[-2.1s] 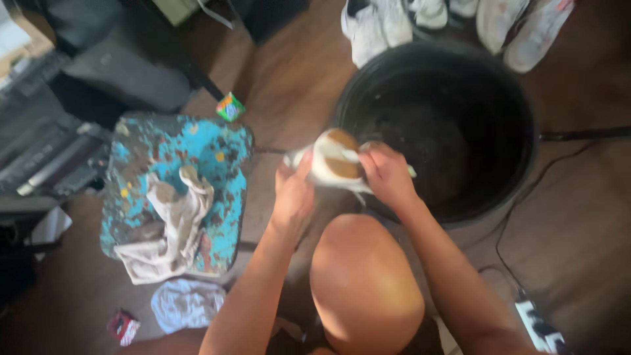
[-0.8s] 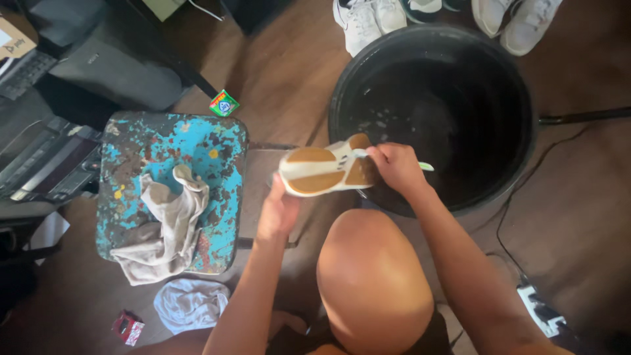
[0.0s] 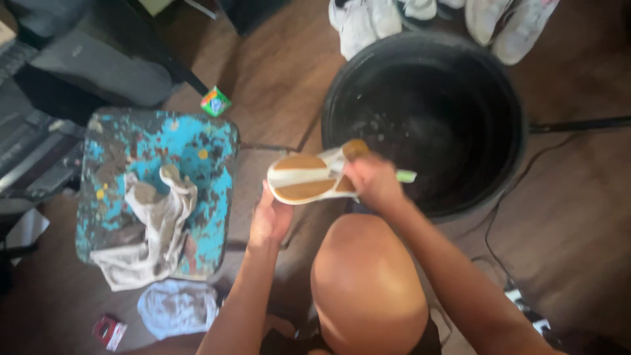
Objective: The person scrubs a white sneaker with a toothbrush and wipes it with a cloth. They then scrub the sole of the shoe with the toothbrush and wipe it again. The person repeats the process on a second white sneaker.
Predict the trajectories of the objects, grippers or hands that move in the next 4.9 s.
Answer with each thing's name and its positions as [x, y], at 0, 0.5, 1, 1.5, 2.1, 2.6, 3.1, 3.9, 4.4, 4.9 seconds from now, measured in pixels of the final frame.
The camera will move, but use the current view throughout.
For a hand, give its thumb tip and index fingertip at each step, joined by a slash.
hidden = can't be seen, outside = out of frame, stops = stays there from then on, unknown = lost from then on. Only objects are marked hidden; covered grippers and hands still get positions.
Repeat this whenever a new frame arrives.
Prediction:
white sneaker with tan sole and red-blue stripe: [315, 176] [304, 165] [302, 156] [301, 153] [300, 153] [314, 157] [303, 150] [313, 159] [308, 153] [310, 159]
white and green toothbrush: [383, 175] [364, 156] [375, 156] [357, 148] [351, 140] [359, 144] [341, 153] [371, 154] [370, 166] [369, 169]
left hand: [266, 184]/[284, 169] [252, 168]/[268, 155] [244, 157]/[259, 144] [248, 149]/[262, 139] [249, 147]/[264, 139] [279, 155]/[281, 139] [281, 155]/[274, 142] [286, 163]/[282, 153] [274, 158]/[275, 153] [275, 163]/[274, 159]
right hand: [353, 162]/[364, 172] [347, 152]/[348, 152] [354, 153]/[357, 161] [339, 155]/[348, 158] [333, 155]/[344, 154] [335, 158]/[350, 158] [319, 156]/[328, 160] [345, 144]/[349, 153] [348, 154]/[350, 165] [354, 147]/[358, 164]

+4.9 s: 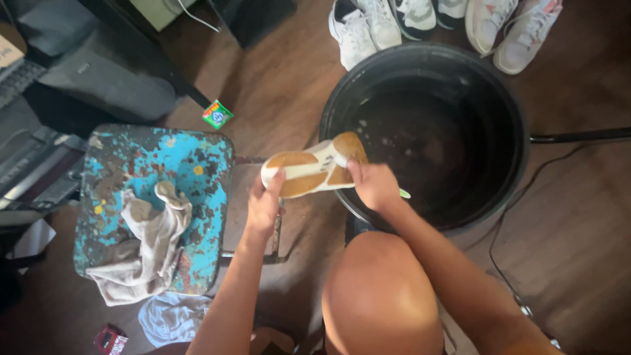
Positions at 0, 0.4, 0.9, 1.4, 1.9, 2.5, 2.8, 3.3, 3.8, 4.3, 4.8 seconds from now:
white sneaker with tan sole and red-blue stripe: [314, 168] [315, 171] [314, 173] [311, 171] [306, 172] [311, 184] [310, 182] [312, 176] [339, 167] [366, 136] [358, 139]
white and green toothbrush: [373, 177] [386, 175] [375, 191] [384, 185] [380, 181] [379, 171] [381, 171] [375, 181] [434, 180] [436, 114] [429, 160]
left hand: [280, 171]/[279, 166] [280, 175]/[282, 171] [276, 178]/[278, 176] [269, 175]/[270, 173] [262, 175]/[263, 173] [267, 199]/[272, 197] [267, 199]/[271, 200] [267, 197]/[272, 197] [319, 162]/[308, 145] [380, 106]/[358, 97] [376, 112]/[361, 99]
right hand: [358, 155]/[362, 173] [365, 159]/[367, 176] [358, 170]/[362, 184] [365, 170]/[368, 183] [370, 166]/[373, 181] [370, 154]/[368, 177] [370, 156]/[370, 179] [364, 165]/[368, 181] [432, 161]/[424, 163] [423, 100]/[400, 106] [424, 146]/[411, 151]

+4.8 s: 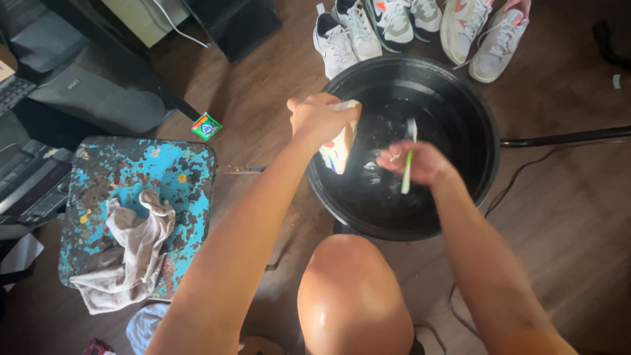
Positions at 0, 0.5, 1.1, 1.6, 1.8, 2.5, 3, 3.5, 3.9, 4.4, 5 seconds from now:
white sneaker with tan sole and red-blue stripe: [338, 140] [338, 139] [334, 143] [333, 135] [328, 138] [344, 124] [346, 114] [347, 125] [334, 152] stops
white and green toothbrush: [408, 158] [425, 120] [396, 108] [421, 177] [391, 161] [417, 89] [403, 149] [411, 88] [423, 161] [386, 131] [418, 172]
left hand: [353, 114]/[339, 102] [353, 117]/[340, 102] [348, 114]/[336, 104] [338, 114]/[336, 100] [332, 118]/[329, 103] [350, 97]/[333, 83] [339, 96]/[327, 80] [337, 103]/[330, 89] [343, 152]/[348, 130] [328, 158]/[339, 120] [324, 164]/[337, 125]
right hand: [403, 145]/[391, 150] [411, 112]/[400, 116] [383, 102]/[363, 109] [411, 165]/[408, 168] [384, 149]/[370, 153] [396, 88]/[384, 86] [397, 140]/[389, 143] [393, 84]/[374, 90] [415, 155]/[412, 156] [371, 131]/[355, 137] [409, 155]/[405, 159]

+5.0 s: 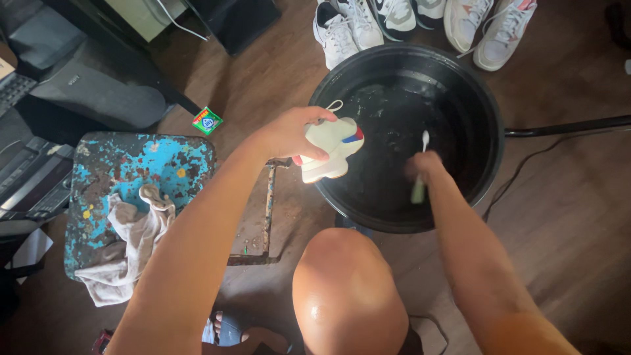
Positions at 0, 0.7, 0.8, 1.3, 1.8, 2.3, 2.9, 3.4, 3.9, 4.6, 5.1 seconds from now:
white sneaker with tan sole and red-blue stripe: [330, 148] [331, 152] [332, 152] [332, 155] [379, 93] [446, 10] [420, 3] [296, 88] [117, 184] [45, 239] [51, 277]
white and green toothbrush: [421, 168] [419, 134] [425, 139] [391, 155] [415, 143] [422, 124] [432, 93] [396, 148] [225, 148] [151, 209] [78, 270]
left hand: [322, 160]/[336, 120] [323, 165]/[335, 123] [322, 165]/[333, 122] [325, 174]/[332, 144] [375, 168]/[389, 144] [391, 149]/[429, 118] [356, 142]/[382, 101] [275, 205]/[284, 176] [146, 322]/[125, 296] [63, 345]/[30, 330] outside
right hand: [412, 150]/[408, 155] [407, 130]/[393, 129] [415, 134]/[407, 135] [382, 154]/[369, 154] [409, 122]/[403, 116] [435, 67]/[425, 46] [426, 76]/[426, 56] [387, 145]/[387, 146] [217, 149]/[223, 133] [71, 285]/[37, 278] outside

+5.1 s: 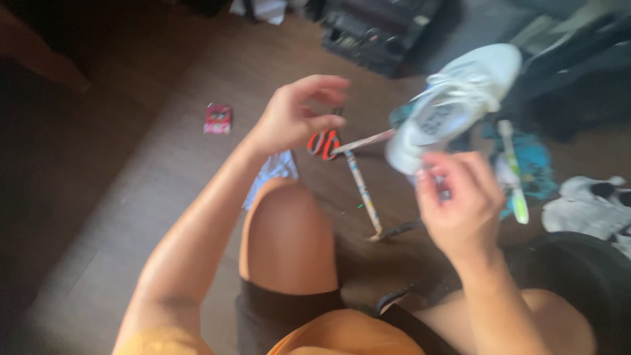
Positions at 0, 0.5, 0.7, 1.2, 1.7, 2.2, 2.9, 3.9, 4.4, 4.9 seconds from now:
white sneaker with tan sole and red-blue stripe: [456, 104] [491, 60] stops
pale bluish-white cloth: [273, 174] [269, 160] [273, 152] [337, 118] [438, 143] [479, 157] [454, 129] [446, 111] [449, 122] [458, 140]
left hand: [336, 134]/[343, 94] [283, 189]/[289, 174] [287, 167]/[292, 159] [275, 1]/[278, 23] [393, 12]/outside [462, 165]/[489, 110] [453, 136]/[462, 81] [450, 136]/[422, 88] [448, 171]/[429, 104] [419, 181]/[430, 168]
right hand: [418, 172]/[422, 157] [297, 172]/[298, 161] [298, 168]/[299, 152] [413, 177]/[424, 165] [516, 199]/[555, 176] [526, 142]/[575, 118] [494, 126]/[533, 111] [467, 125]/[501, 88] [470, 109]/[462, 117] [487, 134]/[493, 126]

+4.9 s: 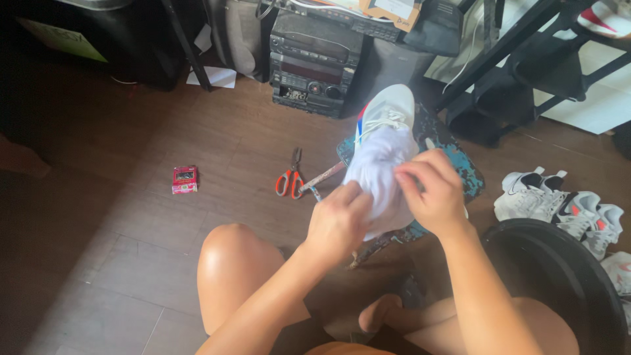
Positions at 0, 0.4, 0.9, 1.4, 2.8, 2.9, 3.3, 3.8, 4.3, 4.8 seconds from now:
white sneaker with tan sole and red-blue stripe: [387, 116] [386, 143] [420, 145] [444, 178] [381, 136] [386, 135] [411, 155] [416, 174] [411, 162] [443, 168]
pale bluish-white cloth: [380, 180] [267, 204] [396, 180] [390, 156] [441, 158] [432, 178] [420, 177] [397, 186] [394, 187] [357, 183]
left hand: [363, 218]/[369, 205] [257, 195]/[258, 177] [434, 214]/[419, 172] [397, 138]/[385, 117] [452, 210]/[480, 159] [455, 213]/[492, 164] [419, 180]/[427, 157] [399, 214]/[429, 163] [408, 187]/[415, 152] [372, 176]/[378, 142]
right hand: [400, 171]/[403, 165] [372, 183]/[386, 167] [476, 174]/[474, 176] [496, 193]/[495, 177] [445, 183]/[476, 152] [440, 190]/[474, 159] [436, 197]/[468, 157] [459, 209]/[472, 167] [432, 189]/[436, 142] [369, 200]/[382, 132]

